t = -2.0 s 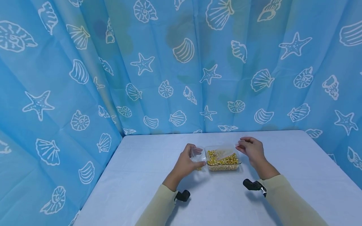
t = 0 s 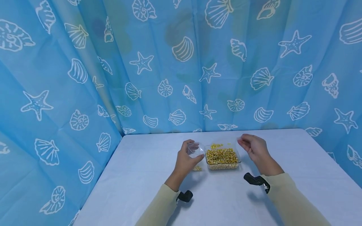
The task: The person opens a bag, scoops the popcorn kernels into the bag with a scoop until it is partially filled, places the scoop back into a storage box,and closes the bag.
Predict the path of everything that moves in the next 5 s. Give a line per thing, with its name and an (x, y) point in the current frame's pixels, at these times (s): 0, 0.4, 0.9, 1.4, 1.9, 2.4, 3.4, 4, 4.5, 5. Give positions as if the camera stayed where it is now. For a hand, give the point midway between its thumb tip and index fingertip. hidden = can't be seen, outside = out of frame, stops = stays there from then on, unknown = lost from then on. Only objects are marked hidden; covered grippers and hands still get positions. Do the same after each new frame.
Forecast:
translucent plastic scoop: (222, 145) (218, 143) (213, 144) (211, 144) (211, 144) (211, 143) (211, 142) (209, 143) (212, 140) (229, 137)
left hand: (202, 146) (204, 147) (204, 148) (203, 148) (203, 148) (203, 148) (203, 147) (203, 147) (204, 147) (210, 151)
right hand: (243, 133) (239, 131) (233, 130) (231, 130) (230, 129) (228, 128) (228, 126) (218, 130) (223, 125) (243, 123)

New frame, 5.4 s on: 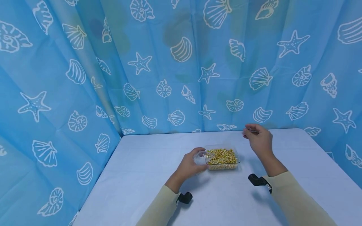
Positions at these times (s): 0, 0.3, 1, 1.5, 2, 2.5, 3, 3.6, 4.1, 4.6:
translucent plastic scoop: (232, 144) (234, 145) (232, 147) (230, 148) (228, 150) (225, 152) (224, 152) (223, 151) (224, 150) (225, 149)
left hand: (209, 155) (209, 155) (208, 156) (204, 150) stops
right hand: (245, 126) (247, 127) (247, 131) (243, 133) (241, 136) (240, 141) (240, 142) (242, 142) (244, 139) (247, 137)

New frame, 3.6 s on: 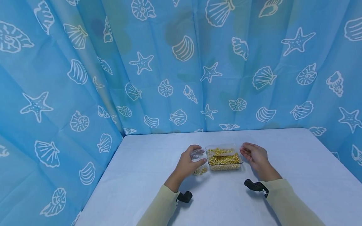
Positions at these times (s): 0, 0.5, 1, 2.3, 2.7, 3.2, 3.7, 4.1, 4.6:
translucent plastic scoop: (226, 151) (226, 150) (228, 149) (224, 143) (220, 145) (217, 147) (215, 147) stops
right hand: (245, 142) (247, 139) (250, 137) (245, 130) (240, 132) (238, 132) (235, 131) stops

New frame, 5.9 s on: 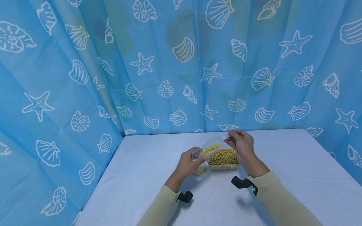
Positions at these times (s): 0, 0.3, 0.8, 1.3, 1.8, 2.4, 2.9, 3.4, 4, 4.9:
translucent plastic scoop: (212, 146) (212, 146) (210, 144) (208, 144) (208, 143) (225, 135) (233, 146) (236, 148) (236, 151) (233, 154)
right hand: (230, 130) (230, 129) (225, 126) (221, 126) (218, 128) (242, 121) (250, 127) (252, 129) (249, 131) (249, 138)

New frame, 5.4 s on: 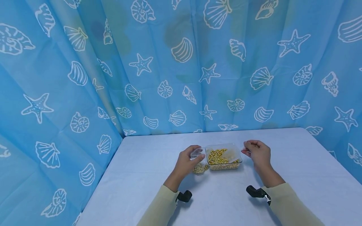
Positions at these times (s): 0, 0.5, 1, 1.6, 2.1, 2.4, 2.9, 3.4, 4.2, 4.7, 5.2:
translucent plastic scoop: (231, 154) (229, 155) (229, 156) (228, 155) (227, 154) (227, 152) (227, 153) (230, 148) (222, 147) (216, 147) (213, 149)
right hand: (246, 140) (247, 144) (246, 148) (246, 149) (246, 148) (247, 148) (248, 147) (252, 140) (242, 138) (235, 137) (233, 138)

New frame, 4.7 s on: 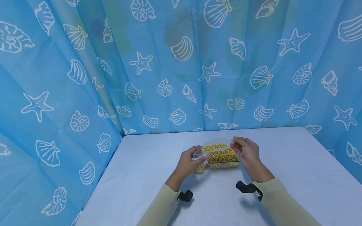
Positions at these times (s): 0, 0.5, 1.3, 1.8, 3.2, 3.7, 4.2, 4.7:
translucent plastic scoop: (215, 146) (213, 148) (210, 149) stops
right hand: (235, 136) (233, 137) (228, 138) (227, 138) (225, 135) stops

